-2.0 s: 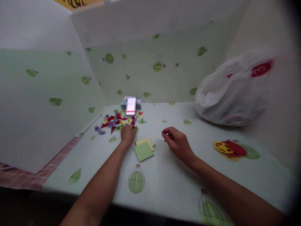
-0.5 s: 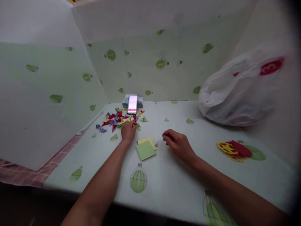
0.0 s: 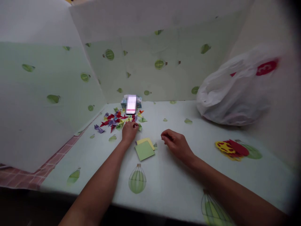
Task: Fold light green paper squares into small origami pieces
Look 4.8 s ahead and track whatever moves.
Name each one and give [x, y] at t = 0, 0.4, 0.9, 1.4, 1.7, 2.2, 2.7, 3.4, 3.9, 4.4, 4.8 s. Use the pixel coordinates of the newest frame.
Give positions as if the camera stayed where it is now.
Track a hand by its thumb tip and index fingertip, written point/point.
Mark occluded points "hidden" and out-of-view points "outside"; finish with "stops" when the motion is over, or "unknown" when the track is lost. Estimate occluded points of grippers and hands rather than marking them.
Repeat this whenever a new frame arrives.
small light green origami piece: [140, 127] [160, 136] [161, 137] [160, 137] [160, 137] [159, 137] [160, 137] [160, 136] stops
left hand: [137, 127]/[139, 126] [157, 135]/[159, 135] [159, 134]/[158, 137] [159, 134]/[158, 137] [158, 135]/[157, 138] [158, 136]/[156, 139] [159, 134]/[158, 138] [159, 134]/[158, 136] [160, 132]/[159, 135] stops

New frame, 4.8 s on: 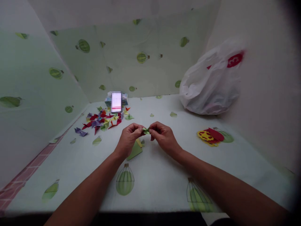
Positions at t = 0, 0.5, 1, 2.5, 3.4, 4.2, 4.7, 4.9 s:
small light green origami piece: [146, 131] [146, 131] [146, 130] [123, 124] [126, 126] stops
left hand: [144, 128]/[143, 131] [143, 128]/[142, 131] [147, 132]/[144, 129] [120, 126]/[120, 123] [123, 126]/[125, 125] [123, 127]/[125, 126] [123, 126]/[124, 124] [122, 122]/[123, 122]
right hand: [149, 131]/[149, 132] [149, 130]/[150, 131] [151, 131]/[150, 134] [150, 131]/[149, 129] [132, 125]/[131, 125] [128, 123]/[127, 125] stops

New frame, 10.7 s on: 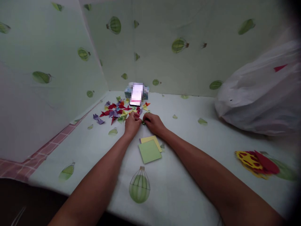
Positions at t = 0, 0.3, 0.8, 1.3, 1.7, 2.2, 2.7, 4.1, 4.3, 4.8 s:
small light green origami piece: [143, 122] [143, 122] [141, 118] stops
light green paper stack: [150, 151] [150, 151] [150, 151] [150, 152] [156, 150] [165, 148] [166, 149] [166, 150] [164, 148] [160, 146]
yellow paper stack: [151, 139] [151, 139] [151, 139] [151, 139] [151, 139] [151, 139] [151, 139] [151, 139] [151, 139] [152, 147]
left hand: [140, 121]/[139, 117] [139, 119]/[138, 116] [132, 115]/[133, 113] [130, 114]/[131, 112] [136, 117]/[138, 116] [141, 122]/[145, 121] [141, 123]/[144, 120] [145, 124]/[144, 125] [150, 138]/[149, 136] [151, 139]/[151, 138]
right hand: [146, 121]/[144, 122] [147, 121]/[145, 122] [144, 116]/[142, 117] [147, 137]/[146, 131] [152, 161]/[150, 143] [165, 149]/[162, 137] [145, 117]/[142, 115] [164, 162]/[159, 143] [164, 159]/[159, 140] [158, 156]/[156, 136]

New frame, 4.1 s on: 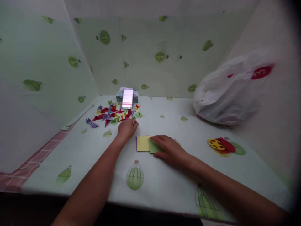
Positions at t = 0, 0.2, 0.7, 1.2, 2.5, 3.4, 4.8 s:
light green paper stack: [156, 146] [155, 144] [151, 143] [150, 144] [151, 149] [154, 150] [154, 150]
left hand: [137, 125]/[136, 125] [142, 136]/[141, 135] [143, 137]/[143, 136] [143, 133]/[143, 135] [149, 127]/[150, 130] [151, 128]/[151, 130] [152, 130]/[153, 132]
right hand: [155, 155]/[150, 140] [154, 152]/[150, 136] [149, 151]/[147, 134] [151, 152]/[147, 134] [156, 156]/[153, 152] [156, 152]/[155, 153] [159, 154]/[157, 155]

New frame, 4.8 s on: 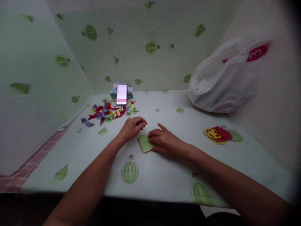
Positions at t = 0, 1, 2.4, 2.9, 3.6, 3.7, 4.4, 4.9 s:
light green paper square: [146, 143] [146, 142] [151, 125] [155, 125] [155, 126] [155, 126] [155, 126] [156, 131]
left hand: [145, 124]/[146, 126] [146, 125]/[147, 127] [151, 125]/[147, 127] [154, 125]/[150, 128] [150, 123]/[150, 123] [149, 123]/[150, 123] [150, 122]/[149, 124] [153, 127]/[151, 122]
right hand: [153, 147]/[152, 148] [153, 145]/[153, 150] [159, 123]/[160, 127] [159, 123]/[163, 126] [162, 125]/[159, 123] [162, 126]/[159, 124] [165, 128]/[162, 128] [160, 124]/[158, 128]

